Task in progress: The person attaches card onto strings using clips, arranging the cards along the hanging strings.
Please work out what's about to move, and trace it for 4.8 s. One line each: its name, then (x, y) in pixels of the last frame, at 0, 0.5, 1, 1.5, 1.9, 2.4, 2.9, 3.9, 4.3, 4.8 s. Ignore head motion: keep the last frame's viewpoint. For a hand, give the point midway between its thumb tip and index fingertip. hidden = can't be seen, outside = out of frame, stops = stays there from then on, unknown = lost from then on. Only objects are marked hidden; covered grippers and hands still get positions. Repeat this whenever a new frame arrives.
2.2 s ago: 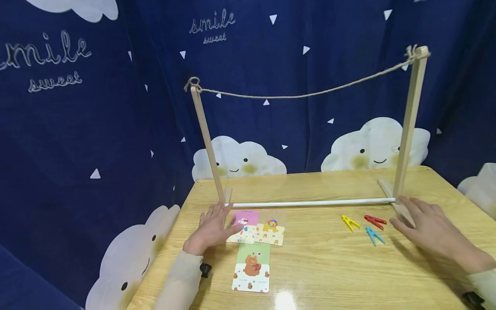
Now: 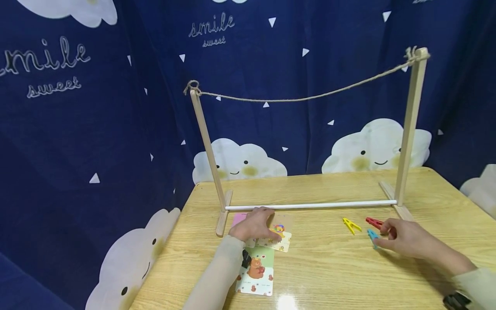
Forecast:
tan card with lion picture: (278, 233) (278, 234) (279, 236) (278, 236) (277, 236) (277, 234) (271, 229) (250, 190) (243, 172) (237, 156)
blue clothespin: (374, 237) (374, 236) (375, 236) (375, 236) (375, 235) (373, 230) (361, 210) (333, 173) (318, 148) (294, 120)
left hand: (281, 224) (281, 225) (281, 229) (280, 229) (279, 227) (276, 219) (273, 210) (245, 182) (237, 167) (235, 148)
right hand: (379, 238) (375, 242) (378, 243) (379, 242) (380, 240) (378, 234) (367, 214) (339, 171) (323, 146) (296, 115)

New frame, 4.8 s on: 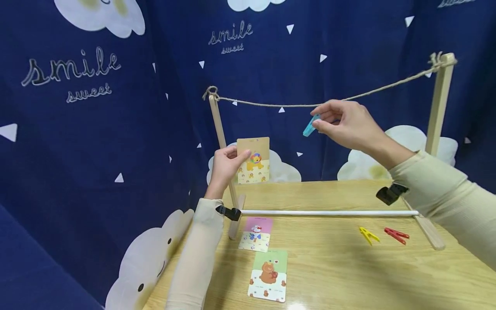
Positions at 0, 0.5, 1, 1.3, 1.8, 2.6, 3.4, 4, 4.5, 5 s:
tan card with lion picture: (253, 160) (255, 153) (258, 150) (258, 149) (254, 143) (250, 137) stops
blue clothespin: (312, 126) (295, 103) (293, 94) (287, 91) (270, 89) (257, 92) (255, 103) (256, 107) stops
left hand: (251, 152) (252, 146) (255, 142) (256, 141) (251, 134) (246, 126) stops
right hand: (314, 120) (298, 97) (296, 85) (291, 82) (274, 83) (262, 85) (259, 95) stops

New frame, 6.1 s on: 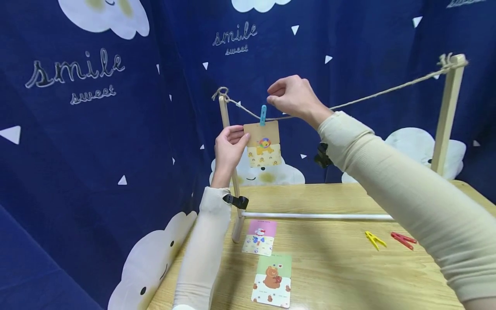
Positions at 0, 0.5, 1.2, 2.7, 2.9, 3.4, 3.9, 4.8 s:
left hand: (248, 131) (243, 141) (262, 177) (288, 257) (287, 258) (287, 263) (287, 265) (290, 267)
right hand: (270, 96) (308, 93) (371, 144) (405, 224) (406, 229) (409, 237) (408, 238) (409, 243)

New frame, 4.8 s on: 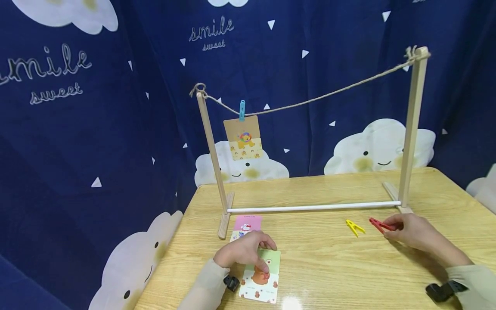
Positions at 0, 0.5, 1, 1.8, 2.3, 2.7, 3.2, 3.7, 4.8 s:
green card with bear picture: (260, 275) (262, 277) (263, 278) (265, 277) (269, 276) (272, 269) (271, 254) (272, 242) (273, 216)
red clothespin: (381, 225) (381, 225) (381, 225) (381, 226) (381, 226) (381, 226) (381, 226) (380, 225) (373, 206)
left hand: (275, 260) (277, 262) (278, 262) (280, 255) (283, 253) (284, 246) (279, 232) (277, 223) (272, 199)
right hand: (385, 229) (385, 229) (385, 229) (386, 229) (386, 228) (386, 228) (386, 228) (386, 227) (379, 209)

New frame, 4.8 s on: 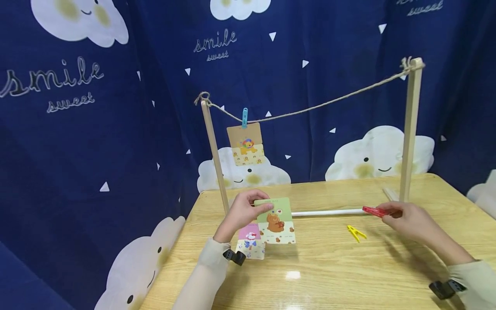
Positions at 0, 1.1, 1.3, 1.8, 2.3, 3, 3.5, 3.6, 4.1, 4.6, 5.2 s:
green card with bear picture: (275, 220) (280, 201) (282, 197) (284, 189) (284, 183) (285, 174) (286, 162) (286, 161) (286, 155) stops
red clothespin: (374, 211) (362, 167) (362, 158) (348, 131) (329, 115) (310, 98) (301, 95) (298, 94) (290, 99) (288, 105) (288, 107)
left hand: (274, 204) (278, 185) (280, 182) (283, 173) (283, 167) (285, 158) (285, 147) (285, 145) (285, 139) (285, 137) (285, 135)
right hand: (380, 213) (371, 166) (370, 154) (356, 125) (335, 108) (316, 92) (304, 87) (303, 86) (295, 90) (293, 97) (293, 99)

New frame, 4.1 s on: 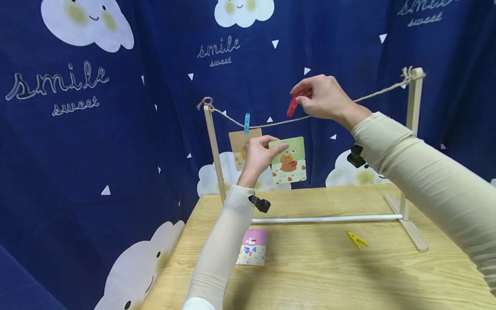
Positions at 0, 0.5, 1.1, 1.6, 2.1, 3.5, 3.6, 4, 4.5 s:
green card with bear picture: (288, 160) (287, 159) (287, 157) (288, 154) (289, 150) (289, 149) (289, 149) (293, 151) (293, 148)
red clothespin: (293, 105) (290, 111) (290, 113) (291, 117) (291, 120) stops
left hand: (287, 144) (287, 142) (286, 140) (287, 138) (287, 134) (282, 137) (281, 138) (277, 141) (274, 150)
right hand: (297, 97) (295, 103) (295, 105) (296, 109) (295, 111) (293, 114) (293, 114) (293, 114) (299, 108)

